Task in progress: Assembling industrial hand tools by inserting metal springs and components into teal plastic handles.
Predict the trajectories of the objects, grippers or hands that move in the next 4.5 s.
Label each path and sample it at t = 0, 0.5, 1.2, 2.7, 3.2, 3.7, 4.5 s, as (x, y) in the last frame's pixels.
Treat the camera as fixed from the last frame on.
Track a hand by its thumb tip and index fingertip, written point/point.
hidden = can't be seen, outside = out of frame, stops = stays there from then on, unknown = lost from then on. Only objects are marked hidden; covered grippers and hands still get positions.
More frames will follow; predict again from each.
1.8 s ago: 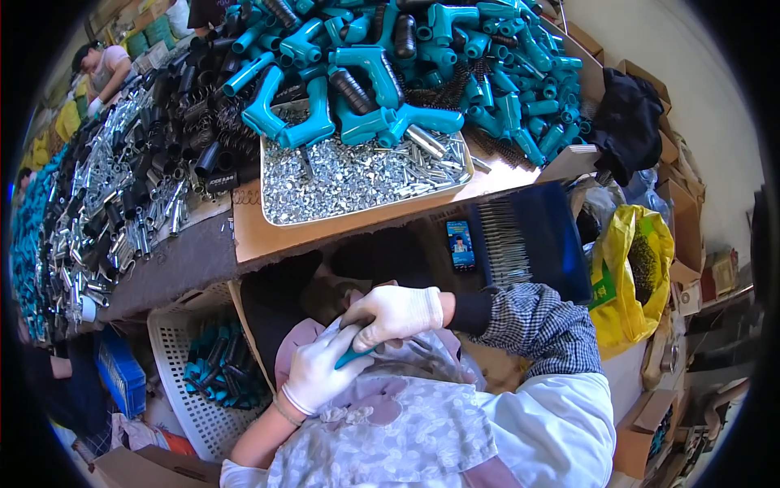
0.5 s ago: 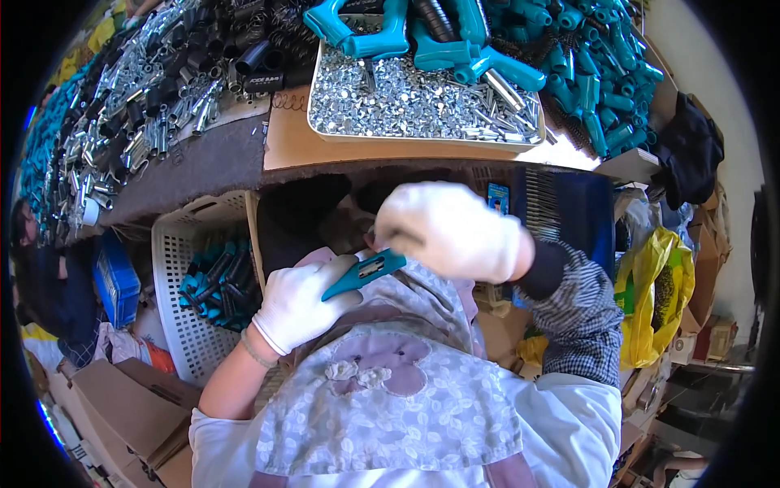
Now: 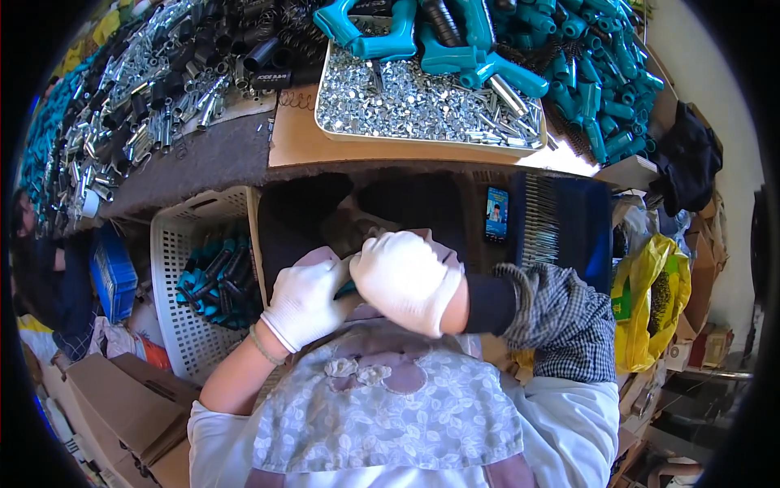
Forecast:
teal slotted tool barrel: (347, 288) (361, 278) (420, 218) (353, 260) (325, 264) (356, 255) (320, 227)
left hand: (359, 295)/(359, 265) (360, 298)/(363, 259) (410, 231)/(391, 210) (342, 284)/(341, 242) (336, 277)/(319, 214) (349, 279)/(345, 246) (307, 251)/(317, 226)
right hand: (379, 283)/(383, 271) (366, 294)/(381, 269) (372, 124)/(399, 37) (356, 226)/(355, 221) (345, 269)/(338, 246) (391, 197)/(390, 184) (453, 90)/(456, 89)

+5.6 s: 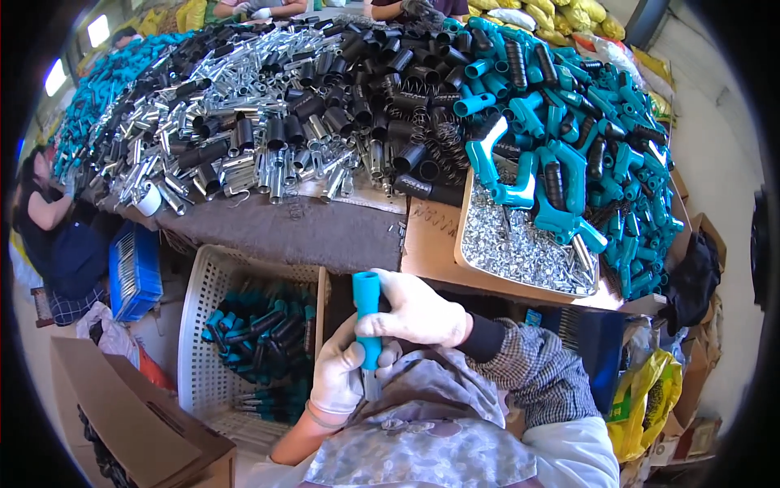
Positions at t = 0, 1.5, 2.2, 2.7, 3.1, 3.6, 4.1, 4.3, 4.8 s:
teal slotted tool barrel: (368, 317) (377, 340) (450, 368) (478, 367) (436, 339) (473, 305) (451, 331) (442, 341) (420, 364)
black ribbed grip sleeve: (412, 187) (419, 294) (453, 362) (473, 369) (424, 346) hidden hidden hidden (421, 361)
dark coil spring: hidden hidden hidden (577, 202) (567, 161) hidden hidden hidden hidden
left hand: (353, 347)/(380, 321) (377, 364)/(374, 334) (468, 378)/(436, 341) (494, 388)/(467, 355) (426, 364)/(434, 340) (463, 338)/(466, 301) (442, 352)/(441, 317) (448, 357)/(445, 321) (435, 379)/(422, 348)
right hand: (354, 331)/(359, 298) (420, 308)/(419, 269) (466, 379)/(459, 348) (586, 209)/(581, 210) (565, 177)/(563, 179) (515, 329)/(510, 321) (498, 341)/(492, 331) (486, 341)/(483, 332) (468, 355)/(463, 341)

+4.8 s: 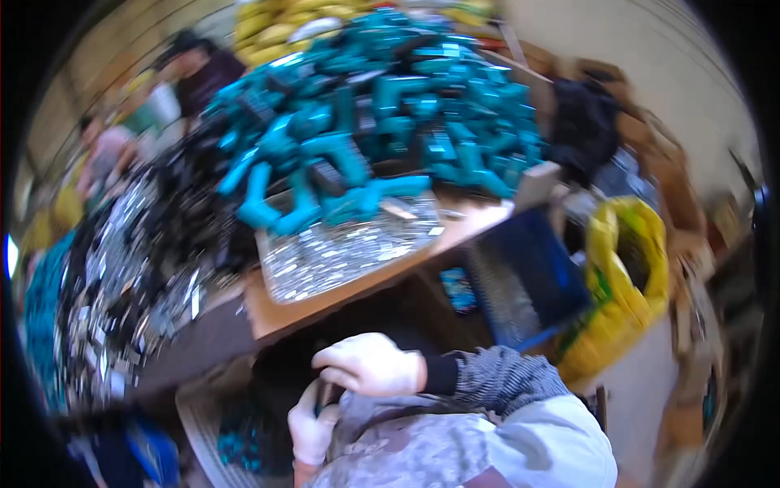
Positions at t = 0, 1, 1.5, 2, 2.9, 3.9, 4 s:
teal slotted tool barrel: (323, 398) (315, 377) (290, 385) (313, 405) (321, 437) (294, 435) (310, 434)
black ribbed grip sleeve: (324, 394) (313, 382) (291, 387) (320, 396) (331, 433) (327, 423) (327, 423)
teal pistol-grip handle: (338, 150) (320, 149) (328, 310) (352, 355) (367, 417) hidden hidden
dark coil spring: hidden (317, 349) (296, 351) hidden hidden hidden hidden
left hand: (338, 403)/(323, 383) (322, 397)/(310, 372) (305, 399)/(287, 377) (332, 415)/(309, 386) (331, 450)/(331, 439) (294, 432)/(284, 422) (296, 438)/(285, 428)
right hand: (326, 375)/(321, 365) (333, 161)/(343, 130) (355, 326)/(342, 284) (370, 376)/(335, 342) (371, 418)/(347, 415) (307, 390)/(295, 379) (314, 374)/(301, 367)

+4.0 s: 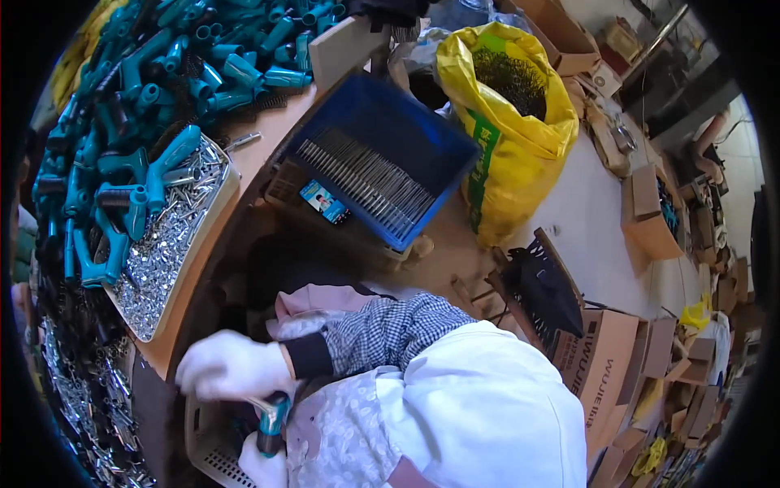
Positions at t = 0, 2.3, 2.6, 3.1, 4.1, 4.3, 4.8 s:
teal slotted tool barrel: (271, 427) (223, 390) (238, 378) (257, 372) (264, 370) stops
black ribbed grip sleeve: (277, 407) (244, 392) hidden hidden hidden hidden hidden
teal pistol-grip handle: hidden (244, 418) (241, 341) (259, 321) stops
silver metal tube: (258, 404) (193, 386) (220, 399) (243, 396) stops
thin metal strip: hidden (122, 384) (199, 417) (232, 418) stops
left hand: (261, 438)/(247, 434) (148, 381)/(147, 382) (206, 413)/(197, 407) (240, 416)/(230, 412) (248, 418)/(238, 405) (244, 414)/(240, 403) (246, 420)/(241, 409)
right hand: (202, 392)/(191, 391) (221, 403)/(212, 391) (245, 395)/(213, 381) (261, 390)/(238, 379) (264, 391)/(250, 376) stops

